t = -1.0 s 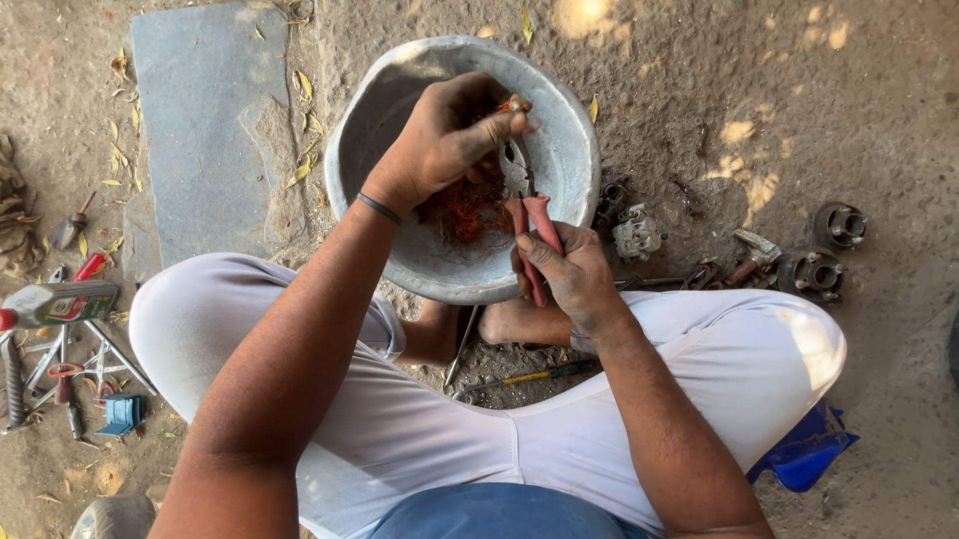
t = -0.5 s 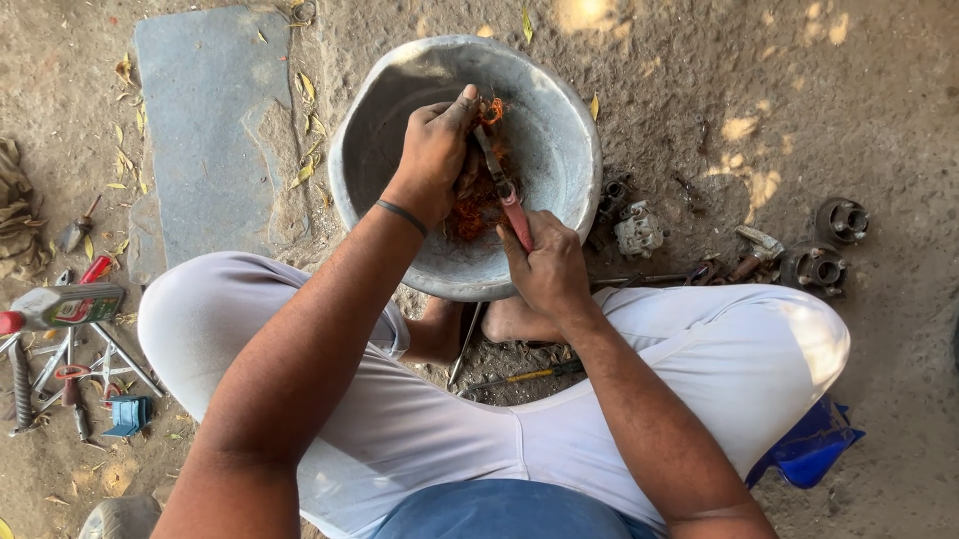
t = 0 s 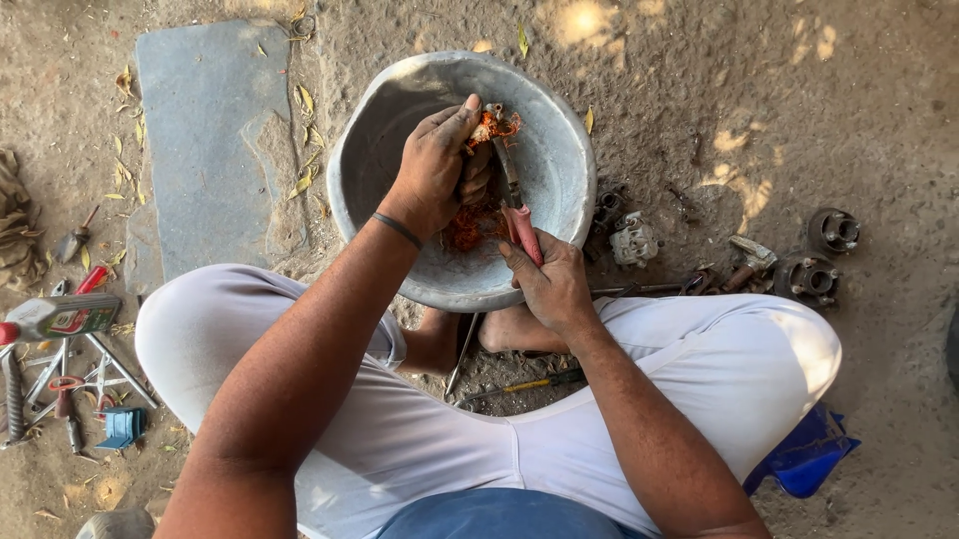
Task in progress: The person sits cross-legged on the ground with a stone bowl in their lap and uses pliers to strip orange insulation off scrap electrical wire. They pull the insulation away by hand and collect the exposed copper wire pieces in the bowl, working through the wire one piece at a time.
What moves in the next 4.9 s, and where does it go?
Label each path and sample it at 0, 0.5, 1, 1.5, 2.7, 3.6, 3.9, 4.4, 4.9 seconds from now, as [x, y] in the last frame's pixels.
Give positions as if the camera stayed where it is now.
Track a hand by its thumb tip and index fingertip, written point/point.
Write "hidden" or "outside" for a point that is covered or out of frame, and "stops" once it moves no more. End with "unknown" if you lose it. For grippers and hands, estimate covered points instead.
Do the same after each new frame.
red-handled pliers: [515, 207] [529, 199] [530, 212] [526, 219] [502, 246] [526, 207] [512, 224] [528, 216] [540, 213]
scrap part wound with copper wire: [489, 130] [501, 130] [502, 134] [507, 126] [433, 129] [487, 141] [481, 142] [496, 140] [498, 139]
left hand: [471, 97]/[479, 127] [492, 105]/[510, 125] [489, 102]/[507, 134] [498, 103]/[522, 124] [432, 83]/[453, 121] [486, 115]/[502, 137] [482, 106]/[501, 147] [521, 165]/[529, 141] [519, 166]/[521, 149]
right hand: [502, 248]/[504, 254] [522, 244]/[525, 234] [523, 253]/[513, 254] [534, 251]/[530, 275] [500, 266]/[489, 271] [527, 259]/[521, 243] [539, 258]/[511, 255] [560, 243]/[525, 246] [576, 242]/[547, 255]

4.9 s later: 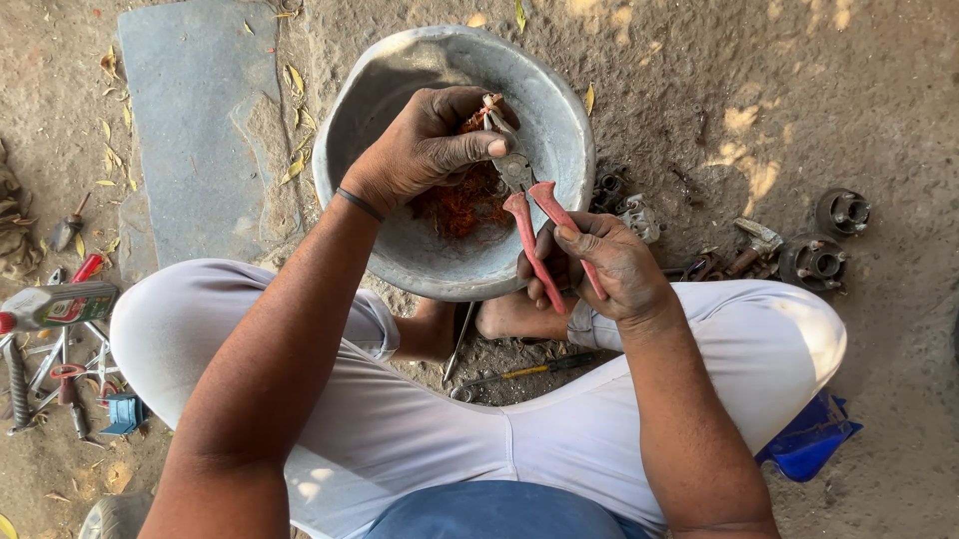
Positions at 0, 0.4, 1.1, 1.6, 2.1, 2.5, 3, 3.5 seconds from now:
red-handled pliers: [529, 198] [511, 197] [507, 180] [512, 186] [516, 207] [524, 221] [507, 202] [518, 210]
left hand: [504, 147]/[508, 129] [506, 131]/[508, 119] [496, 108]/[491, 108] [458, 65]/[492, 101] [477, 78]/[481, 123] [486, 107]/[482, 144] [478, 85]/[494, 129] [466, 77]/[462, 140]
right hand: [567, 228]/[537, 242] [503, 237]/[500, 252] [505, 213]/[517, 220] [506, 236]/[504, 223] [537, 248]/[508, 252] [546, 250]/[519, 261] [496, 246]/[498, 215] [523, 251]/[507, 233]

